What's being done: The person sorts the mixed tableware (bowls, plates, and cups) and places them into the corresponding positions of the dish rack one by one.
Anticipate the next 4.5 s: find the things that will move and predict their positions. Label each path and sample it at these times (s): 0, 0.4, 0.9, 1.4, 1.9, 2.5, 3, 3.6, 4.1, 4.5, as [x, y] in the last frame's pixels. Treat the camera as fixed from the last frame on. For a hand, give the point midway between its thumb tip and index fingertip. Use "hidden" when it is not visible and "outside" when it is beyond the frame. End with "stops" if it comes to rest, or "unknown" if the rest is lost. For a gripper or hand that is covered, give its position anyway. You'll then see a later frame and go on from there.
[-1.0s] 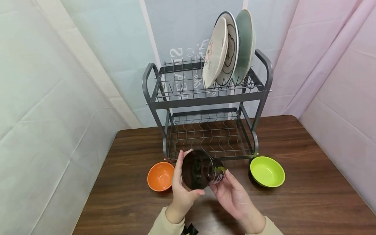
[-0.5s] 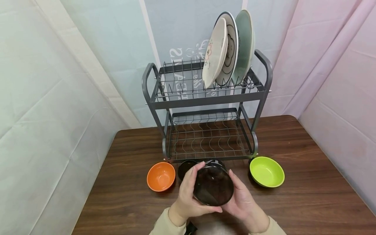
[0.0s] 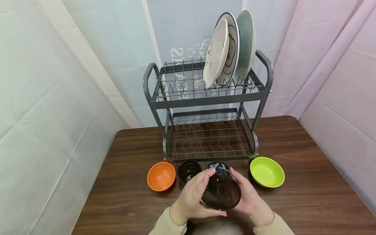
dark translucent lettered cup: [221, 187] [224, 166] [228, 135] [225, 129] [228, 124] stops
left hand: [222, 198] [213, 180] [188, 162] [163, 144] [166, 137] stops
right hand: [226, 171] [238, 155] [241, 128] [238, 122] [235, 117] [235, 116] [235, 116] [236, 115] [235, 115] [241, 125]

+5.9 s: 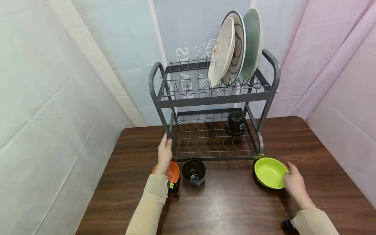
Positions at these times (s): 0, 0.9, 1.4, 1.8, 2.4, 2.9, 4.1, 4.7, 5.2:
lime green bowl: [271, 173] [268, 175] [249, 172] [238, 175] [238, 173] [233, 158] [233, 136] [237, 138] [240, 137]
left hand: [170, 136] [184, 137] [224, 158] [234, 171] [236, 169] [233, 154] [236, 129] [243, 133] [246, 133]
right hand: [294, 168] [284, 170] [261, 164] [248, 166] [247, 163] [274, 128] [267, 109] stops

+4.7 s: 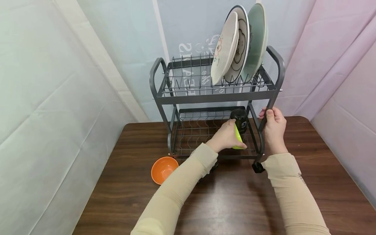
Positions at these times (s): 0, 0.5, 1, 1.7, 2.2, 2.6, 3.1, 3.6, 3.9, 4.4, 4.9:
lime green bowl: [237, 138] [240, 136] [241, 136] [246, 138] [247, 138] [246, 136] [242, 136] stops
left hand: [245, 132] [247, 133] [248, 134] [253, 136] [253, 135] [251, 136] [252, 145] [245, 163] [234, 178] [208, 198] [194, 180]

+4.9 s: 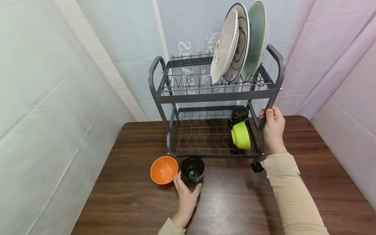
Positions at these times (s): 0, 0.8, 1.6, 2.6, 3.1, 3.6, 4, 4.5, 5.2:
dark translucent lettered cup: [192, 169] [196, 169] [203, 171] [218, 180] [215, 180] [212, 178] [208, 171] [210, 165] [213, 123]
left hand: [193, 179] [199, 173] [205, 174] [217, 183] [210, 180] [210, 176] [206, 170] [207, 164] [214, 122]
right hand: [270, 107] [270, 107] [271, 107] [224, 172] [228, 174] [235, 169] [277, 124] [269, 106] [271, 106]

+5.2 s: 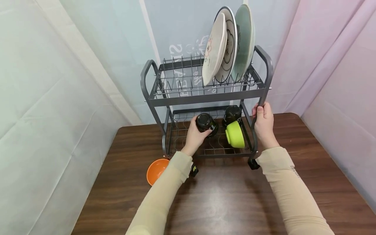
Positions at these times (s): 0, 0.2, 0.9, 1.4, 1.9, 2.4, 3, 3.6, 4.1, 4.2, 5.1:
left hand: [208, 122] [210, 121] [211, 116] [207, 115] [203, 119] [172, 132] [138, 156] [145, 170] [151, 175] stops

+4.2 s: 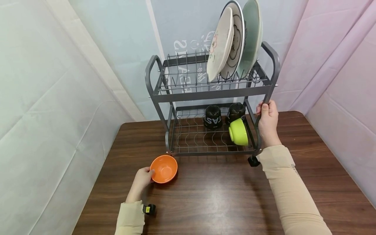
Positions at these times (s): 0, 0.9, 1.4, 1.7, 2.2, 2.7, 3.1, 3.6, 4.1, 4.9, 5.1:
orange bowl: [164, 169] [167, 171] [181, 174] [182, 173] [187, 174] [197, 178] [199, 179] [199, 178] [197, 172] [192, 169] [193, 160]
left hand: [155, 172] [155, 173] [168, 174] [171, 172] [179, 172] [188, 172] [195, 170] [200, 174] [199, 170] [196, 167] [198, 158]
right hand: [267, 102] [267, 102] [267, 102] [269, 105] [214, 169] [215, 180] [217, 183] [217, 184] [238, 150] [267, 101] [267, 101]

